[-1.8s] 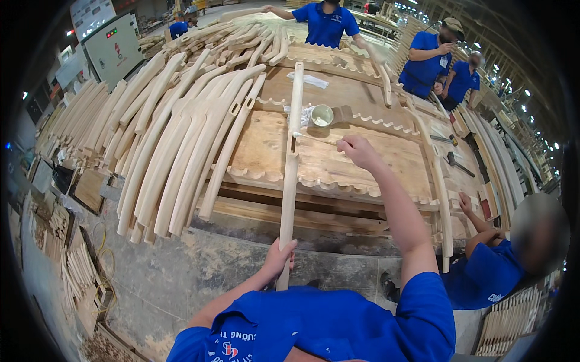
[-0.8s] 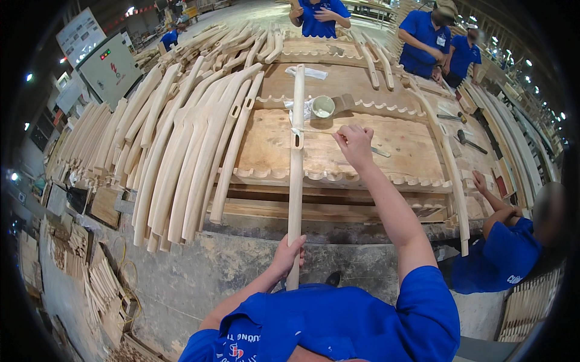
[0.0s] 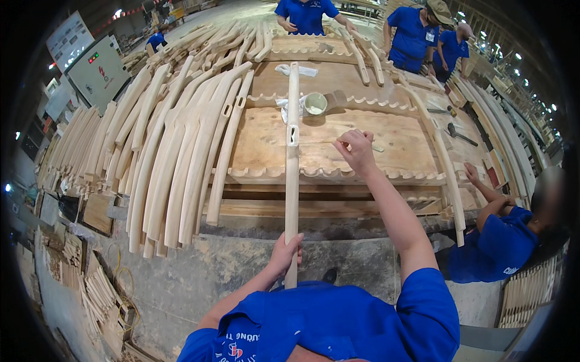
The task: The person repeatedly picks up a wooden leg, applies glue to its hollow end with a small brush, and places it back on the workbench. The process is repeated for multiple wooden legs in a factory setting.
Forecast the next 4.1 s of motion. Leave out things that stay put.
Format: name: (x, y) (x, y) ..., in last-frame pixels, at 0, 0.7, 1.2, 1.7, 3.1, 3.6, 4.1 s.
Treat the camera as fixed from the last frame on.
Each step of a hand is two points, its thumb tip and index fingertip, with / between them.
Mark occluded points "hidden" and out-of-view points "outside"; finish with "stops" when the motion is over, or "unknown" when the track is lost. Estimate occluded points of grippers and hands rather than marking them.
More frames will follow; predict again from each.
thin wooden glue stick: (314, 143) (315, 136) (294, 133) (292, 131) (315, 116) (314, 131) (312, 131)
right hand: (335, 142)/(342, 143) (336, 129)/(340, 128) (302, 121)/(306, 121) (298, 116)/(303, 121) (335, 116)/(339, 113) (330, 135)/(337, 139) (329, 138)/(336, 137)

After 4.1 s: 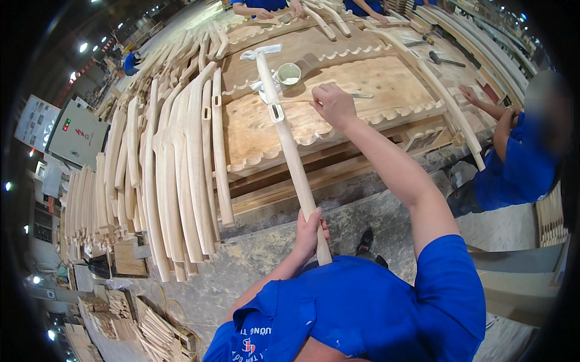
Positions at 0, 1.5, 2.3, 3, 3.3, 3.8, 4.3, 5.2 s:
thin wooden glue stick: (294, 101) (292, 102) (293, 105) (309, 102) (402, 109) (501, 158) (495, 158) (351, 124)
long curved wooden leg with a middle slot: (284, 133) (284, 132) (284, 132) (282, 128) (331, 91) (428, 76) (421, 78) (415, 70)
left hand: (318, 209)/(315, 212) (318, 209)/(315, 211) (318, 208)/(315, 210) (326, 214)/(316, 209) (371, 193)/(360, 186) (456, 132)/(448, 132) (448, 129)/(449, 144) (145, 183)/(136, 181)
right hand: (313, 102)/(319, 99) (313, 99)/(316, 98) (314, 104)/(316, 103) (331, 118)/(330, 123) (410, 135)/(409, 136) (500, 184)/(499, 182) (496, 180)/(495, 179) (371, 139)/(366, 142)

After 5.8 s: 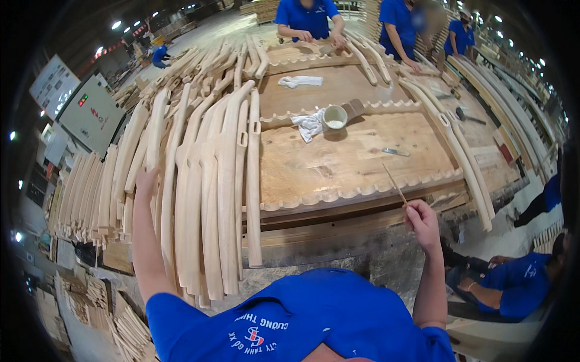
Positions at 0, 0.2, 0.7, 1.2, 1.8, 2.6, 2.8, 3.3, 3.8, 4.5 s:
thin wooden glue stick: (395, 185) (386, 170) (363, 125) (340, 120) (343, 123) (350, 120) (350, 118) (345, 117) (334, 116) (334, 124)
short wooden leg with a slotted end: (155, 129) (167, 119) (247, 149) (324, 192) (330, 198) (325, 194) (323, 191) (325, 192) stops
left hand: (160, 168)/(155, 168) (148, 192)/(135, 168) (202, 215)/(208, 175) (324, 257)/(320, 241) (335, 255)/(334, 246) (344, 253)/(339, 247) (345, 252)/(341, 249) stops
right hand: (409, 208)/(405, 209) (403, 192)/(399, 193) (389, 133)/(388, 134) (352, 108)/(350, 108) (359, 134)/(361, 134) (366, 125)/(366, 125) (364, 126)/(364, 126) (360, 120)/(359, 120) (354, 118)/(357, 119) (352, 125)/(356, 124)

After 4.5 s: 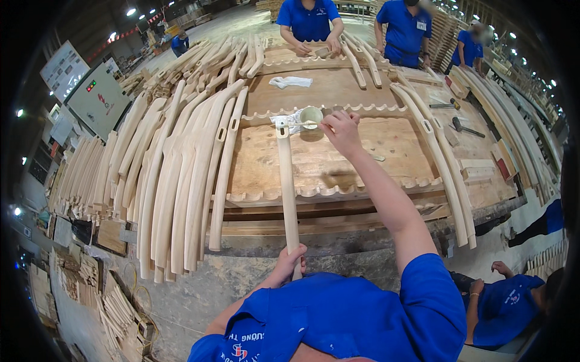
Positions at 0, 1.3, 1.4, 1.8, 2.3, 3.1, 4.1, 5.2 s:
thin wooden glue stick: (303, 124) (307, 117) (306, 116) (303, 116) (301, 122) (306, 129) (285, 122) (301, 122)
right hand: (321, 126)/(325, 125) (326, 119)/(330, 119) (324, 117)/(328, 117) (322, 118)/(326, 119) (318, 124)/(322, 124) (326, 127)/(331, 126) (288, 104)/(292, 108) (323, 123)/(324, 123)

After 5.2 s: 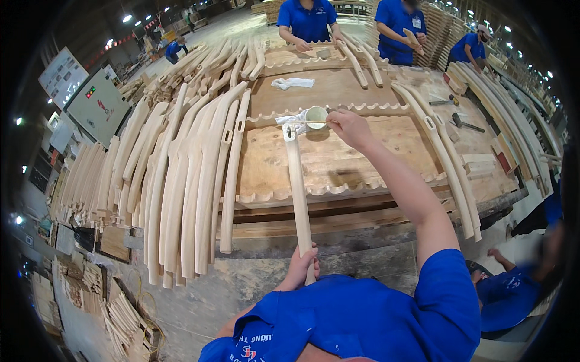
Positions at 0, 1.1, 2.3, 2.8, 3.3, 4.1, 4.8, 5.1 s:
thin wooden glue stick: (309, 122) (308, 134) (304, 131) (315, 131) (396, 122) (380, 127) stops
short wooden leg with a slotted end: (298, 194) (299, 195) (299, 194) (298, 194) (341, 174) (350, 190) stops
left hand: (315, 249)/(314, 244) (315, 248)/(314, 244) (317, 249)/(315, 243) (317, 251)/(313, 244) (343, 246)/(337, 232) (348, 254)/(344, 244) stops
right hand: (331, 122)/(331, 122) (326, 132)/(329, 131) (324, 129)/(325, 130) (336, 135)/(338, 140) (405, 133)/(401, 133) (397, 134)/(396, 134) stops

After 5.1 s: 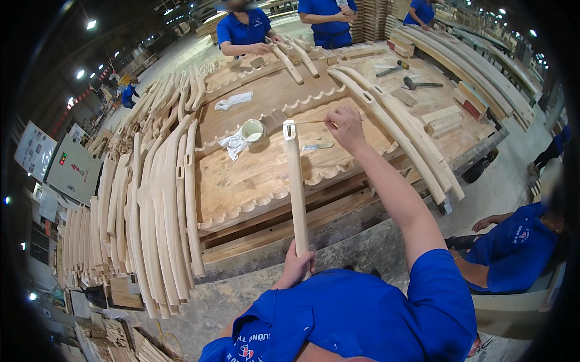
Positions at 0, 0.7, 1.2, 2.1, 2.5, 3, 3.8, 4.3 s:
thin wooden glue stick: (309, 122) (308, 119) (305, 119) (306, 128) (308, 134) (308, 135) (407, 133) (459, 158)
short wooden leg with a slotted end: (296, 188) (297, 188) (297, 189) (296, 188) (297, 189) (296, 189) (351, 131) (374, 127)
left hand: (313, 254)/(308, 242) (313, 254)/(308, 243) (313, 253)/(307, 241) (313, 253)/(308, 242) (313, 253)/(308, 242) (313, 252)/(307, 243) (371, 169)/(366, 168) (398, 155)/(402, 166)
right hand: (327, 122)/(328, 121) (328, 119)/(329, 119) (326, 118)/(326, 116) (326, 127)/(329, 126) (329, 132)/(330, 130) (329, 134)/(329, 131) (416, 146)/(415, 146) (460, 182)/(460, 181)

